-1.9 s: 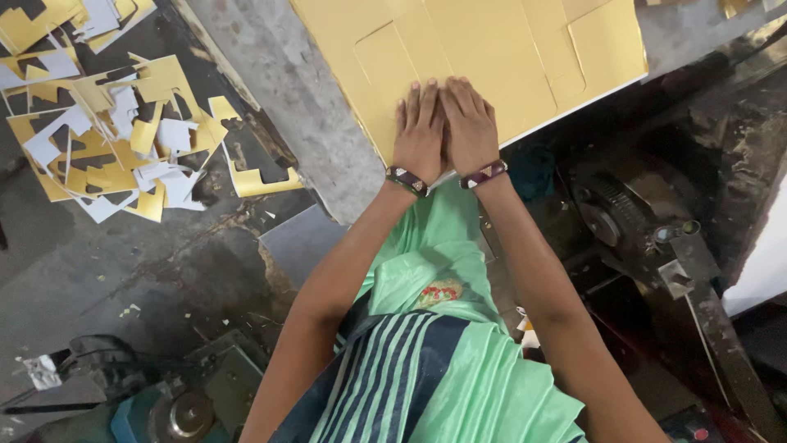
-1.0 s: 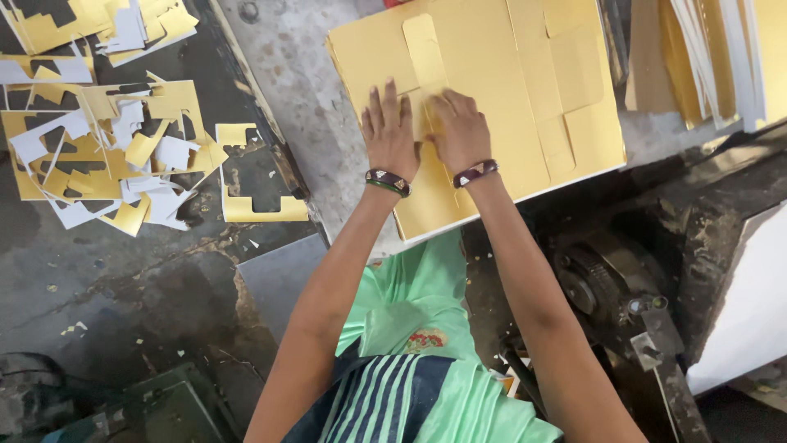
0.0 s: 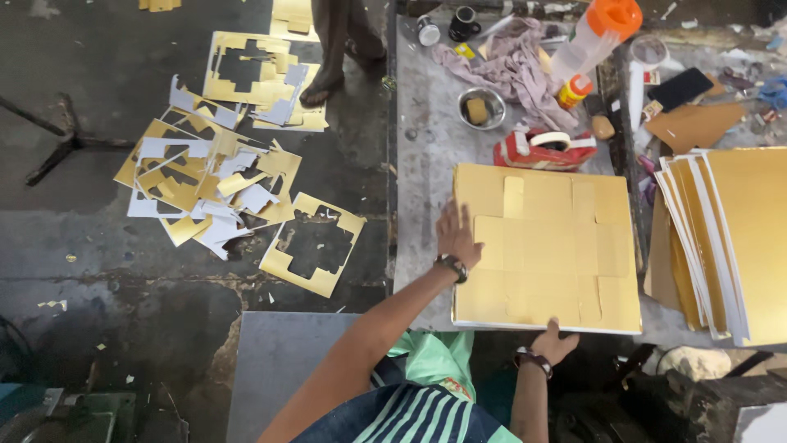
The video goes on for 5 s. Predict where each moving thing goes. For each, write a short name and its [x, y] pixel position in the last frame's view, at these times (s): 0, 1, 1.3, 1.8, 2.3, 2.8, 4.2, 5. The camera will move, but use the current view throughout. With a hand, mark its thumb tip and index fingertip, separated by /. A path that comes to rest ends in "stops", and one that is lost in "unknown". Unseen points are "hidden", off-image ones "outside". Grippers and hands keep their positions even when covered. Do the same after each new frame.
left hand: [486, 246]/[466, 202] [478, 247]/[456, 222] [469, 244]/[448, 213] [467, 224]/[444, 210] [462, 205]/[443, 198] [460, 206]/[442, 191] [498, 271]/[485, 240] [508, 271]/[493, 244]
right hand: [552, 309]/[571, 318] [528, 283]/[575, 289] [559, 306]/[570, 315] [505, 263]/[518, 232] [497, 268]/[510, 233] [499, 268]/[511, 233] [506, 278]/[517, 240] [511, 273]/[517, 237]

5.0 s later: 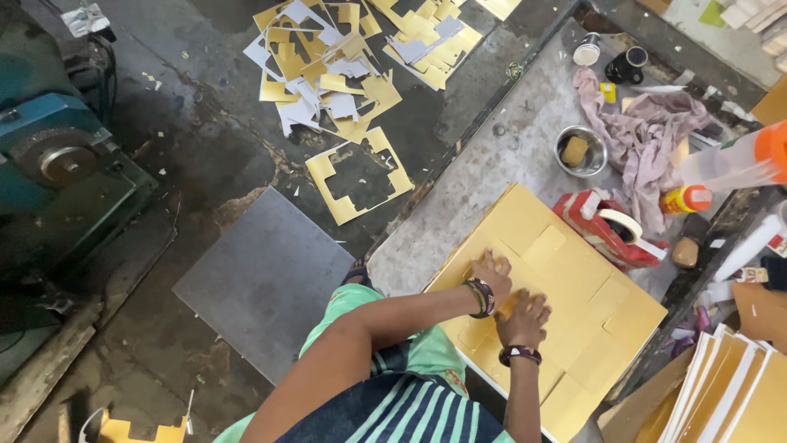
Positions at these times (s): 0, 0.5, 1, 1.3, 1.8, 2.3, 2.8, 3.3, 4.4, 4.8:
bundle of gold die-cut box blanks: [547, 310] [547, 310] [547, 310] [547, 310] [547, 310] [547, 310] [547, 310] [547, 310] [531, 344] [531, 390]
bundle of gold cardboard offcut frames: [547, 310] [547, 310] [547, 310] [547, 310] [547, 310] [547, 310] [547, 310] [547, 310] [533, 335] [550, 398]
left hand: [494, 310]/[499, 280] [497, 299]/[507, 276] [458, 300]/[497, 270] [458, 267]/[500, 242] [478, 262]/[520, 233] [463, 268]/[499, 246] [457, 299]/[497, 274] [460, 301]/[492, 276] [565, 387]/[579, 389] [525, 427]/outside
right hand: [496, 315]/[525, 290] [487, 311]/[521, 289] [502, 323]/[504, 320] outside outside outside [544, 320]/[560, 316] [597, 278]/[615, 268] [654, 402]/[665, 427] [660, 390]/[656, 408]

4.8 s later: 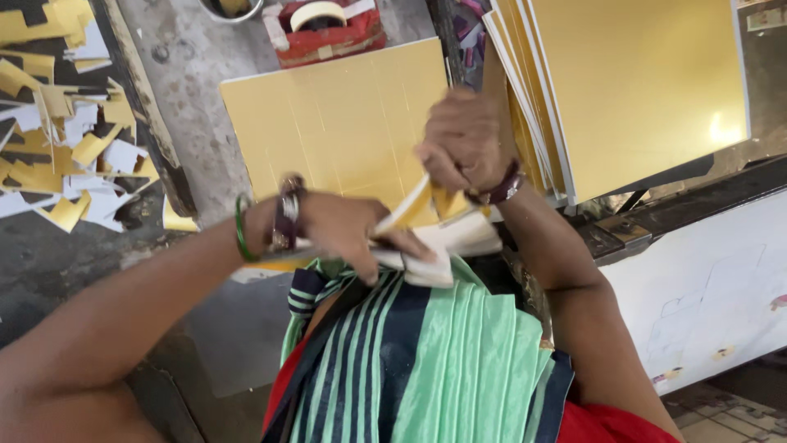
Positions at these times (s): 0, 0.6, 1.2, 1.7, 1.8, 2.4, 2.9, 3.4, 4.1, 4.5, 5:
bundle of gold die-cut box blanks: [363, 252] [344, 206] [339, 198] [330, 175] [328, 176] [311, 195] [340, 225] [349, 242] [314, 192] [276, 173] outside
bundle of gold cardboard offcut frames: [381, 240] [357, 177] [339, 165] [323, 116] [310, 120] [317, 136] [353, 168] [352, 194] [313, 85] [336, 104] [341, 137]
left hand: [374, 287]/[429, 262] [398, 187]/[385, 164] [331, 154]/[332, 149] [276, 107]/[268, 113] [260, 116]/[259, 116] [264, 148]/[265, 138] [312, 157]/[309, 157] [315, 161]/[298, 177] [207, 115]/[131, 98] [282, 193]/[263, 195] [293, 194]/[265, 205]
right hand: [422, 148]/[448, 156] [423, 181]/[422, 153] [427, 180]/[380, 166] [379, 122]/[349, 95] [381, 121]/[343, 109] [354, 159]/[357, 143] [393, 197]/[358, 176] [397, 236]/[369, 215] [347, 130]/[313, 125] [305, 120]/[300, 105] outside

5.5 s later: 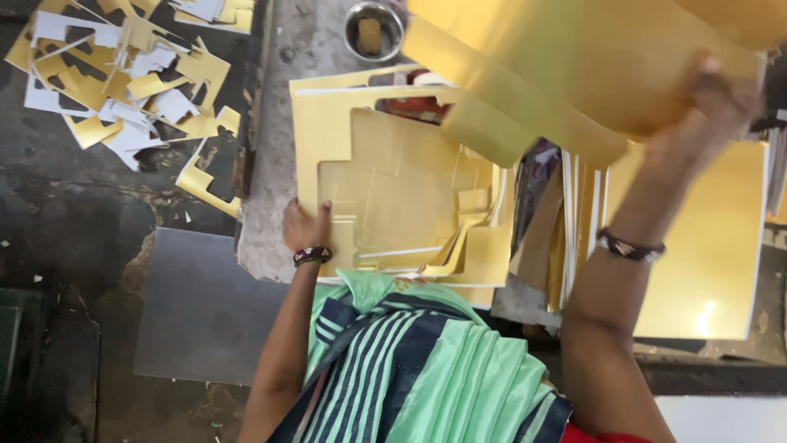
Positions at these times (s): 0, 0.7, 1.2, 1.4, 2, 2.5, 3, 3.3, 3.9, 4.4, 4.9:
bundle of gold die-cut box blanks: [578, 62] outside [373, 12] stops
bundle of gold cardboard offcut frames: [403, 178] [408, 190] [394, 180] [392, 183] [397, 181] [401, 125] [401, 154] [425, 146] [405, 185] [370, 137] [342, 169]
left hand: [329, 205]/[300, 200] [330, 206]/[308, 195] [321, 217]/[298, 208] [318, 221]/[295, 210] [315, 208]/[290, 196] [295, 147]/[281, 137] [293, 202]/[280, 187] [303, 202]/[296, 188] [283, 212]/[277, 200] [272, 207]/[271, 202] [258, 205]/[259, 204]
right hand: [697, 70]/[723, 69] outside [534, 118]/[536, 109] [500, 160]/[501, 142] [501, 162]/[498, 150] [517, 87]/[516, 86] [532, 164]/[530, 151] [539, 174]/[537, 160] [542, 184]/[529, 173] [520, 149]/[508, 153] [435, 128]/[434, 136]

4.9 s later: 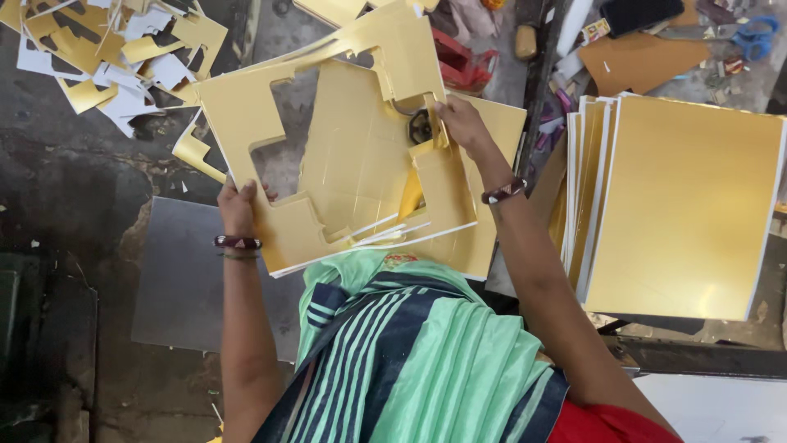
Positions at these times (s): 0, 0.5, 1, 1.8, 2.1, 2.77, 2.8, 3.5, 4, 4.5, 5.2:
bundle of gold cardboard offcut frames: [338, 141] [344, 142] [346, 141] [341, 139] [334, 135] [316, 99] [310, 95] [435, 16] [703, 12] outside [615, 54]
left hand: [251, 176]/[251, 175] [262, 181]/[262, 179] [267, 182]/[266, 179] [253, 184]/[253, 178] [256, 187]/[254, 178] [241, 193]/[231, 187] [237, 195]/[226, 188] [314, 139]/[312, 129] [572, 7]/outside [548, 43]/[533, 50] [377, 136]/[365, 119]
right hand: [437, 101]/[435, 110] [475, 162]/[456, 162] [450, 162]/[443, 158] [456, 196]/[453, 187] [458, 174]/[467, 165] [463, 159]/[462, 159] [468, 162]/[466, 161] [560, 157]/[565, 152] outside [696, 36]/[712, 22] [393, 175]/[430, 138]

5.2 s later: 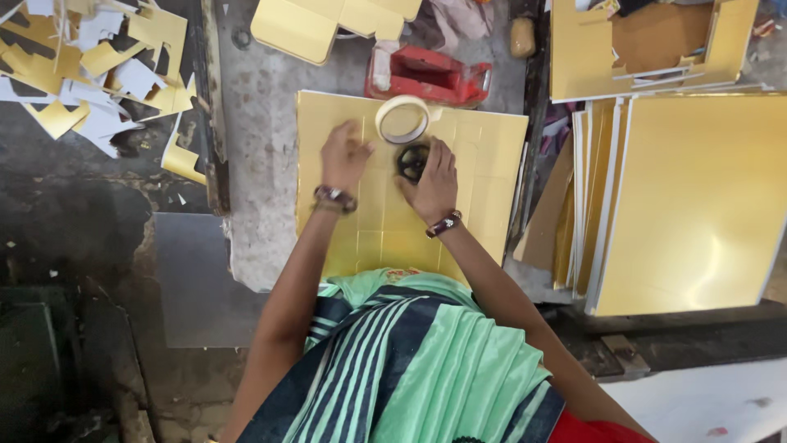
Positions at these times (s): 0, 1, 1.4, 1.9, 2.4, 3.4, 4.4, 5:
roll of masking tape: [402, 119] [404, 98] [413, 82] [415, 117] [412, 140] [411, 72] [421, 67] [421, 67]
black plastic tape spool: [414, 161] [439, 150] [458, 145] [429, 128] [419, 145] [410, 78] [419, 75] [419, 75]
left hand: [375, 143]/[359, 125] [381, 67]/[417, 71] [389, 65]/[429, 40] [395, 113]/[428, 88] [392, 135]/[411, 134] [344, 102]/[347, 101] [326, 144]/[303, 106] [318, 137]/[296, 106]
right hand: [396, 182]/[433, 139] [439, 143]/[454, 109] [434, 160]/[477, 114] [411, 153]/[443, 96] [395, 172]/[441, 110] [416, 80]/[422, 51] [505, 149]/[530, 130] [485, 125]/[493, 103]

